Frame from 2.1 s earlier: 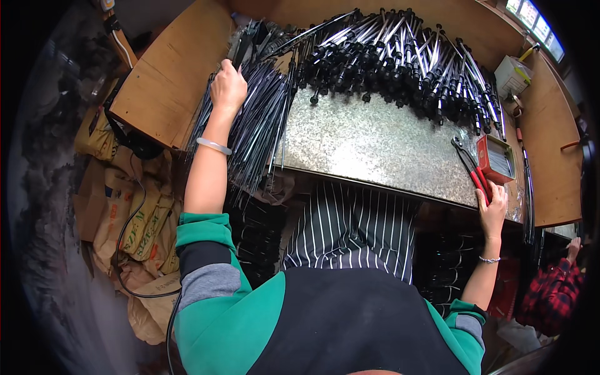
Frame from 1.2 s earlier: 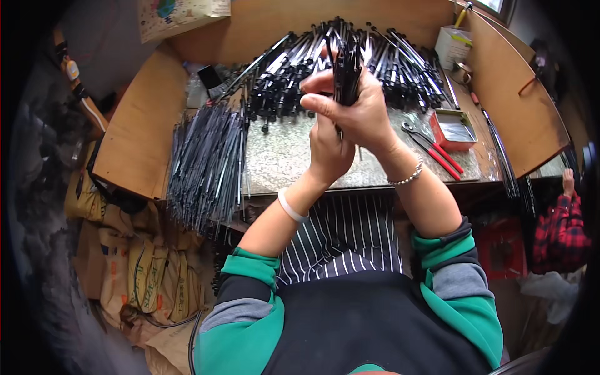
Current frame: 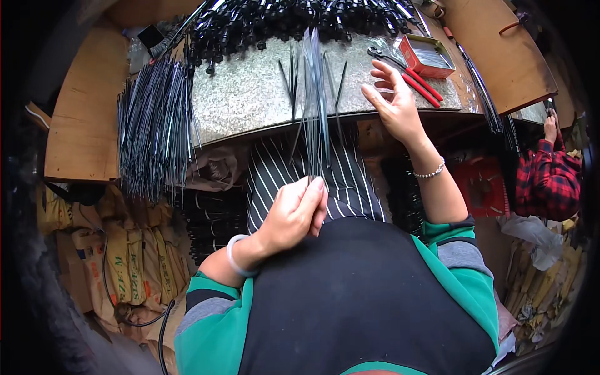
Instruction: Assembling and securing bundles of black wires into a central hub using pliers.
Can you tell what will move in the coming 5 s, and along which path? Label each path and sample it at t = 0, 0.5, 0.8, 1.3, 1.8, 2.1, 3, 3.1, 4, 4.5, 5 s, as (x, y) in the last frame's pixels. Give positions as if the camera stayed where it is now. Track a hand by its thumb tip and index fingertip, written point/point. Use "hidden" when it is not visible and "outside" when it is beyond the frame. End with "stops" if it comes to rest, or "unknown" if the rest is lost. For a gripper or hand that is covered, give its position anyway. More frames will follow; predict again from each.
bundle of black umbrella ribs: (314, 112) (341, 88) (355, 63) (350, 52) (356, 58) (353, 58) (381, 35) (381, 28) (361, 44) (373, 30) (372, 41)
left hand: (317, 170)/(318, 197) (360, 195)/(355, 212) (338, 107)/(274, 42) (338, 14)/outside (349, 6)/outside (357, 22)/outside (325, 54)/(331, 28) (314, 68)/(315, 50) (319, 10)/outside (309, 9)/outside (378, 39)/outside
right hand: (362, 89)/(372, 63) (347, 144)/(333, 135) (392, 160)/(365, 148) (393, 154)/(366, 122) (392, 141)/(365, 108) (401, 131)/(376, 105) (410, 65)/(399, 64) (407, 59)/(394, 56) (384, 82)/(373, 85) (405, 76)/(396, 79) (409, 103)/(375, 89)

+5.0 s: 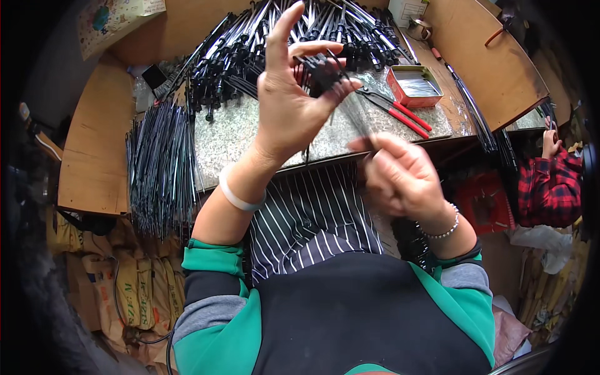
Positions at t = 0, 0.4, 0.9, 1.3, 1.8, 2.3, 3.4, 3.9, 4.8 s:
bundle of black umbrella ribs: (342, 94) (348, 92) (332, 136) (334, 139) (331, 137) (332, 131) (334, 134) (334, 135) (328, 105)
thin silver tie wire: hidden hidden hidden hidden hidden hidden (348, 126) (340, 127) (326, 143)
left hand: (351, 88)/(294, 14) (260, 85)/(267, 76) (342, 113)/(349, 113) (335, 124)/(344, 107) (327, 130)/(319, 114) (332, 135)/(360, 126) (337, 138)/(359, 133) (337, 141)/(358, 134) (348, 162)/(353, 149)
right hand: (380, 152)/(350, 141) (401, 129)/(362, 126) (354, 179)/(355, 176) (332, 125)/(334, 117) (323, 133)/(319, 126) (402, 79)/(404, 76) (365, 128)/(356, 119) (357, 138)/(347, 122) (346, 146)/(343, 136)

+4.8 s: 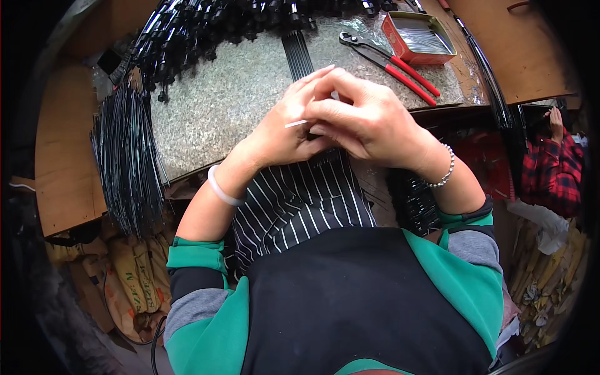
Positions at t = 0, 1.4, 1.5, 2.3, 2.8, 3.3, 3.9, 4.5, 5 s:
bundle of black umbrella ribs: (302, 66) (283, 188) (283, 188) (284, 192) (283, 193) (278, 197) (373, 116) (356, 110) (335, 131)
thin silver tie wire: (298, 123) (246, 275) (246, 275) (237, 274) (236, 275) (230, 276) (351, 61) (318, 60) (292, 75)
thin silver tie wire: hidden (331, 110) (332, 110) (329, 116) (323, 116) (333, 126) hidden hidden hidden
left hand: (331, 137)/(338, 121) (290, 242)/(300, 197) (289, 241)/(299, 196) (283, 243)/(295, 206) (282, 238)/(298, 208) (287, 253)/(302, 208) outside unknown
right hand: (326, 124)/(320, 112) (357, 124)/(348, 112) (357, 124)/(348, 113) (351, 132)/(336, 119) (346, 131)/(331, 115) (335, 174)/(337, 111) (348, 151)/(328, 140) (349, 143)/(318, 142) (323, 173)/(297, 167)

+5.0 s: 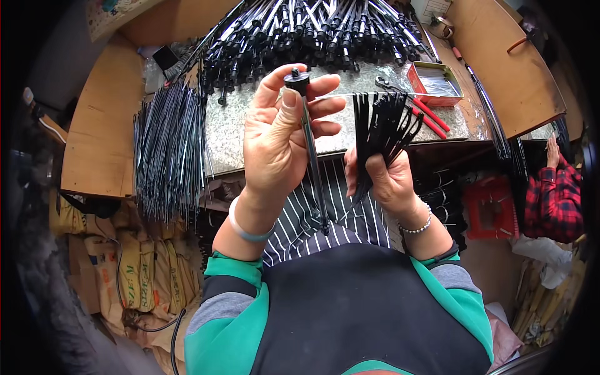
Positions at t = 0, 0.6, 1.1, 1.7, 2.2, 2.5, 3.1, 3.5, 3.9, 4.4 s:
bundle of black umbrella ribs: (380, 136) (352, 129) (349, 133) (343, 129) (347, 134) (343, 131) (344, 132) (343, 138) (340, 143) (338, 143)
metal shaft with black hub: (309, 145) (320, 143) (330, 141) (335, 136) (338, 128) (334, 125) (331, 122) (333, 127) (335, 132) (334, 134)
thin silver tie wire: (356, 95) (332, 91) (345, 100) (356, 94) (364, 97) (355, 89) (355, 97) (353, 104) (348, 102) (350, 110)
left hand: (282, 94)/(301, 57) (305, 102)/(305, 70) (313, 105)/(327, 83) (318, 100)/(326, 82) (325, 107)/(325, 82) (315, 106)/(319, 83) (328, 103)/(325, 83) (329, 114)/(329, 91) (320, 117)/(331, 92) (306, 116)/(334, 99)
right hand: (372, 160)/(348, 163) (349, 152)/(328, 159) (346, 148)/(333, 149) (339, 144)/(335, 122) (352, 138)/(337, 127) (343, 136)/(336, 128) (342, 144)/(355, 121) (348, 145)/(348, 131) (346, 138)/(344, 127) (350, 142)/(347, 139)

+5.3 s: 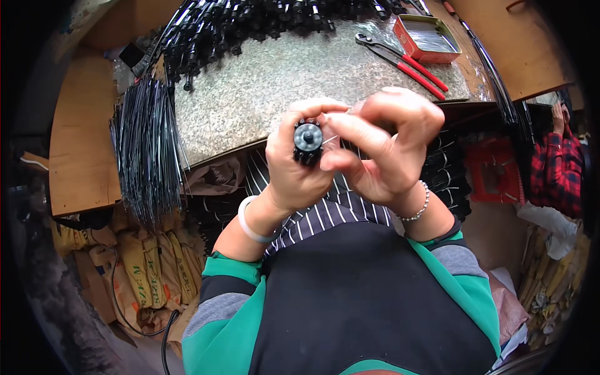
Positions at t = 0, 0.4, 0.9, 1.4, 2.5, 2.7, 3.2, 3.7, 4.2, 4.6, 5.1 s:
bundle of black umbrella ribs: (307, 155) (269, 134) (260, 118) (263, 115) (273, 134) (275, 137) (281, 133) (300, 133) (299, 128) (352, 45) (297, 54)
red-handled pliers: (402, 64) (399, 59) (368, 98) (362, 118) (357, 168) (355, 144) (350, 142) (370, 131) (417, 77) stops
metal shaft with black hub: (307, 139) (265, 117) (257, 103) (261, 100) (272, 119) (274, 120) (280, 117) (302, 117) (305, 132) outside outside
thin silver tie wire: (328, 140) (289, 119) (279, 100) (281, 97) (291, 122) (293, 123) (298, 119) hidden hidden hidden hidden
left hand: (337, 129)/(329, 105) (300, 108)/(299, 88) (286, 94)/(288, 87) (289, 94)/(291, 89) (306, 117)/(308, 106) (307, 118)/(309, 108) (316, 113)/(316, 99) (324, 115)/(327, 97) (200, 73)/(229, 51) (320, 58)/(299, 30) (311, 3)/outside
right hand: (324, 167)/(352, 108) (411, 69)/(424, 68) (401, 147)/(402, 130) (397, 160)/(396, 132) (393, 218)/(374, 188) (384, 168)/(380, 134) (389, 173)/(363, 126) (403, 148)/(409, 132) (373, 104)/(385, 54) (310, 59)/(299, 32) (316, 58)/(330, 5)

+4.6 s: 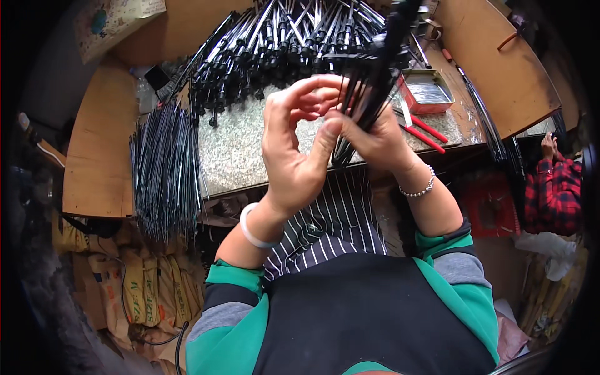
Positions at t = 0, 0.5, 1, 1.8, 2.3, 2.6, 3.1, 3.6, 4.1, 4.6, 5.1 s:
bundle of black umbrella ribs: (361, 108) (321, 115) (332, 115) (331, 119) (331, 122) (329, 128) (326, 125) (352, 110) (353, 122) stops
metal shaft with black hub: (384, 66) (309, 46) (329, 51) (314, 59) (315, 63) (318, 65) (317, 62) (357, 58) (347, 64) (339, 57) (342, 56)
thin silver tie wire: (352, 56) (344, 53) (356, 53) (349, 62) (338, 77) (340, 84) (335, 74) (372, 49) (354, 75) (348, 66) (359, 59)
left hand: (338, 120)/(324, 95) (336, 78)/(314, 41) (346, 69)/(320, 13) (323, 80)/(309, 45) (335, 91)/(300, 61) (331, 92)/(298, 63) (335, 83)/(298, 55) (251, 97)/(121, 34) (345, 92)/(353, 40) (360, 89)/(356, 45) (359, 83)/(361, 38)
right hand: (329, 117)/(321, 92) (333, 116)/(347, 74) (336, 97)/(349, 75) (339, 114)/(345, 100) (333, 124)/(339, 95) (336, 120)/(339, 94) (332, 118)/(337, 84) (357, 102)/(360, 62) (357, 113)/(335, 82) (348, 112)/(345, 94) (338, 113)/(340, 97)

